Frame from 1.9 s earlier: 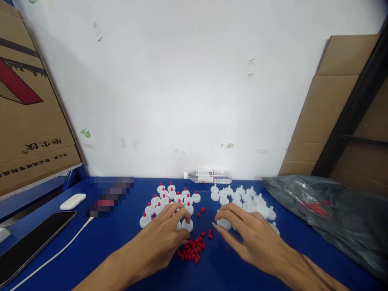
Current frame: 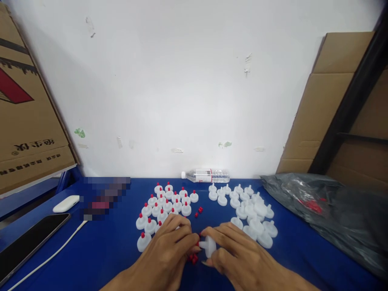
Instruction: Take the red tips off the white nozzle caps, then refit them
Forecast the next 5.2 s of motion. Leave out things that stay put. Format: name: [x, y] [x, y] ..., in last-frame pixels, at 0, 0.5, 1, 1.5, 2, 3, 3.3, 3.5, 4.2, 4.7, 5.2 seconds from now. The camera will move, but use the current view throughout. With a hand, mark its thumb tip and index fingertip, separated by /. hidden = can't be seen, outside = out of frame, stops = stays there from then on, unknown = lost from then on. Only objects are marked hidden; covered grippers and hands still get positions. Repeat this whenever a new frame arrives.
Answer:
white nozzle cap: [209, 247] [216, 212] [213, 214] stops
white nozzle cap: [222, 200] hidden hidden hidden [230, 209] [217, 225] [215, 227] [215, 231] [220, 201] stops
small red tip: [198, 244] [207, 223] [214, 208] stops
small red tip: [196, 214] [196, 214] [196, 214] [196, 214] [199, 216] [206, 221] [204, 224] [204, 230] [215, 207] [220, 196] [220, 196]
left hand: [193, 240]/[199, 254] [185, 228]/[193, 230] [186, 230]/[193, 235] [185, 230]/[193, 235] [197, 210]/[195, 215] [204, 220]/[208, 222] [200, 224]/[209, 230] [198, 229]/[206, 242] [201, 207]/[204, 208] [200, 208]/[203, 213] [199, 206]/[207, 209]
right hand: [212, 256]/[213, 264] [215, 223]/[209, 213] [223, 209]/[216, 196] [223, 214]/[217, 209] [226, 212]/[222, 210] [218, 234]/[213, 224] [222, 236]/[216, 235] [224, 239]/[215, 244] [225, 201]/[218, 203] [222, 193]/[221, 199] [231, 192]/[231, 189]

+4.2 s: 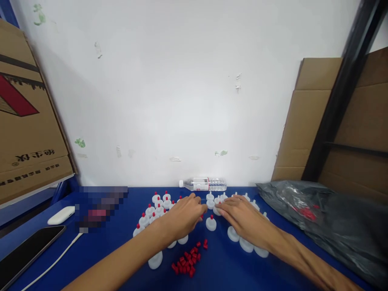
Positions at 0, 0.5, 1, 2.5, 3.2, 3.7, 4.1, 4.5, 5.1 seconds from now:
white nozzle cap: [224, 198] [223, 199] [227, 198] [212, 224] [221, 220] stops
white nozzle cap: [210, 204] [210, 204] [210, 204] [210, 204] [210, 204] [209, 204] [212, 210] [208, 224] [209, 236]
small red tip: [212, 216] [217, 205] stops
left hand: [199, 217]/[202, 217] [198, 217]/[202, 222] [197, 215]/[205, 219] [199, 222]/[204, 219] [197, 214]/[199, 220] [179, 207]/[187, 206] [179, 207]/[186, 203] [183, 221]/[196, 220] [191, 230]/[197, 239]
right hand: [222, 210]/[216, 212] [219, 201]/[219, 207] [228, 200]/[228, 198] [221, 233]/[206, 228] [225, 218]/[221, 226] [209, 203]/[209, 210] [205, 213]/[203, 206] [210, 234]/[202, 212] [216, 241]/[200, 235]

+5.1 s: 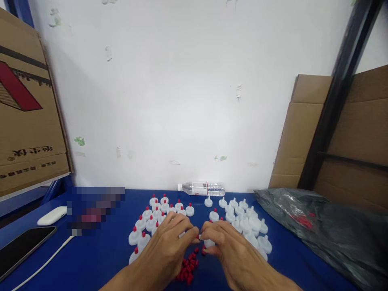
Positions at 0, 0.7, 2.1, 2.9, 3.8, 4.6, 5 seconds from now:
white nozzle cap: [209, 240] [195, 221] hidden hidden hidden [197, 225] [197, 225]
white nozzle cap: [222, 203] [222, 203] [227, 208] [210, 234] [210, 234] [210, 241] [210, 245]
small red tip: [199, 237] hidden hidden hidden hidden [197, 220] [197, 220]
left hand: [190, 233]/[196, 243] [182, 223]/[198, 222] [194, 242]/[196, 252] [191, 230]/[205, 228] [198, 234]/[204, 236] [197, 240]/[198, 257] [199, 242]/[195, 261]
right hand: [216, 245]/[200, 238] [227, 204]/[223, 205] [222, 210]/[222, 206] [217, 236]/[201, 239] [220, 238]/[204, 241] [231, 249]/[215, 261] [227, 249]/[213, 261]

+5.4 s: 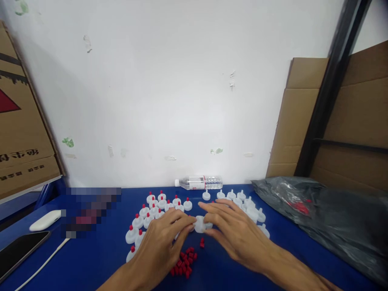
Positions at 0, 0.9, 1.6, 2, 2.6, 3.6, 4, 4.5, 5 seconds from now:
white nozzle cap: [199, 224] [186, 230] hidden hidden hidden hidden hidden hidden hidden
white nozzle cap: hidden [234, 218] [216, 217] [210, 226] [210, 229] [207, 222] [218, 232] [219, 237] [219, 237]
small red tip: hidden hidden hidden hidden hidden [201, 230] [215, 226] [220, 229] [220, 229]
left hand: [191, 224]/[199, 223] [184, 235]/[193, 244] [194, 237]/[196, 242] [189, 232]/[202, 227] [195, 235]/[205, 230] [199, 233]/[204, 235] [193, 249]/[206, 251] [198, 251]/[208, 254] [198, 249]/[208, 257]
right hand: [208, 229]/[203, 224] [222, 227]/[225, 222] [218, 226]/[210, 213] [210, 237]/[204, 222] [203, 250]/[206, 226] [211, 228]/[205, 225] [216, 228]/[218, 232] [237, 203]/[238, 206] [236, 211]/[237, 213]

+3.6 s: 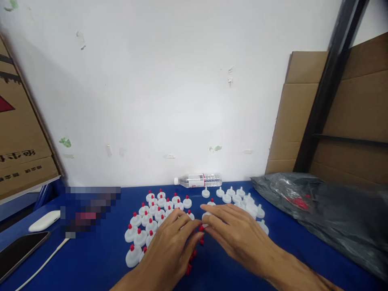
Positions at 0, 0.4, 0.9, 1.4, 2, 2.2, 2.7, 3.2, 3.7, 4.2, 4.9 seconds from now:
white nozzle cap: [207, 220] [217, 229] [218, 233] stops
white nozzle cap: [220, 192] [220, 192] [220, 192] [220, 192] [220, 192] [220, 192] [217, 193] [207, 211] [200, 222] [201, 227] [196, 230]
small red tip: [201, 228] [214, 223] [219, 226] stops
left hand: [198, 231]/[204, 233] [193, 247]/[206, 249] [198, 248]/[207, 251] [198, 246]/[208, 254] [193, 234]/[204, 233] [185, 227]/[199, 228] [184, 221]/[196, 223] [184, 215]/[193, 215] [189, 220]/[191, 225] [188, 224]/[196, 231] [182, 227]/[198, 230]
right hand: [210, 225]/[204, 223] [215, 225]/[217, 229] [236, 200]/[237, 203] [235, 208]/[237, 210] [221, 193]/[217, 191] [215, 190]/[216, 197] [214, 196]/[214, 196] [204, 219]/[199, 214] [204, 233]/[199, 227] [203, 237]/[201, 235] [219, 193]/[217, 197]

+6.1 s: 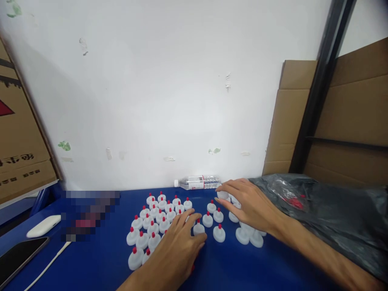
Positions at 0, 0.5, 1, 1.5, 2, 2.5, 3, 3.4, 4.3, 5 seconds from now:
white nozzle cap: [222, 195] [223, 209] [223, 210] [218, 217] [211, 223] [211, 225] [214, 236] [206, 223] [201, 222] [200, 223]
small red tip: hidden hidden hidden hidden hidden [201, 225] hidden hidden [201, 217] [200, 217]
left hand: [192, 242]/[205, 242] [192, 239]/[203, 245] [195, 235]/[201, 240] [194, 223]/[205, 212] [195, 227]/[208, 210] [202, 229]/[202, 224] [200, 236]/[200, 254] [188, 226]/[205, 222] [185, 231]/[207, 228] [200, 254]/[201, 261]
right hand: [220, 200]/[217, 192] [220, 214]/[215, 210] [220, 217]/[215, 211] [218, 228]/[208, 212] [214, 236]/[205, 225] [217, 234]/[219, 239] [221, 246]/[219, 256] [217, 229]/[222, 234] [228, 199]/[221, 200] [233, 189]/[235, 193]

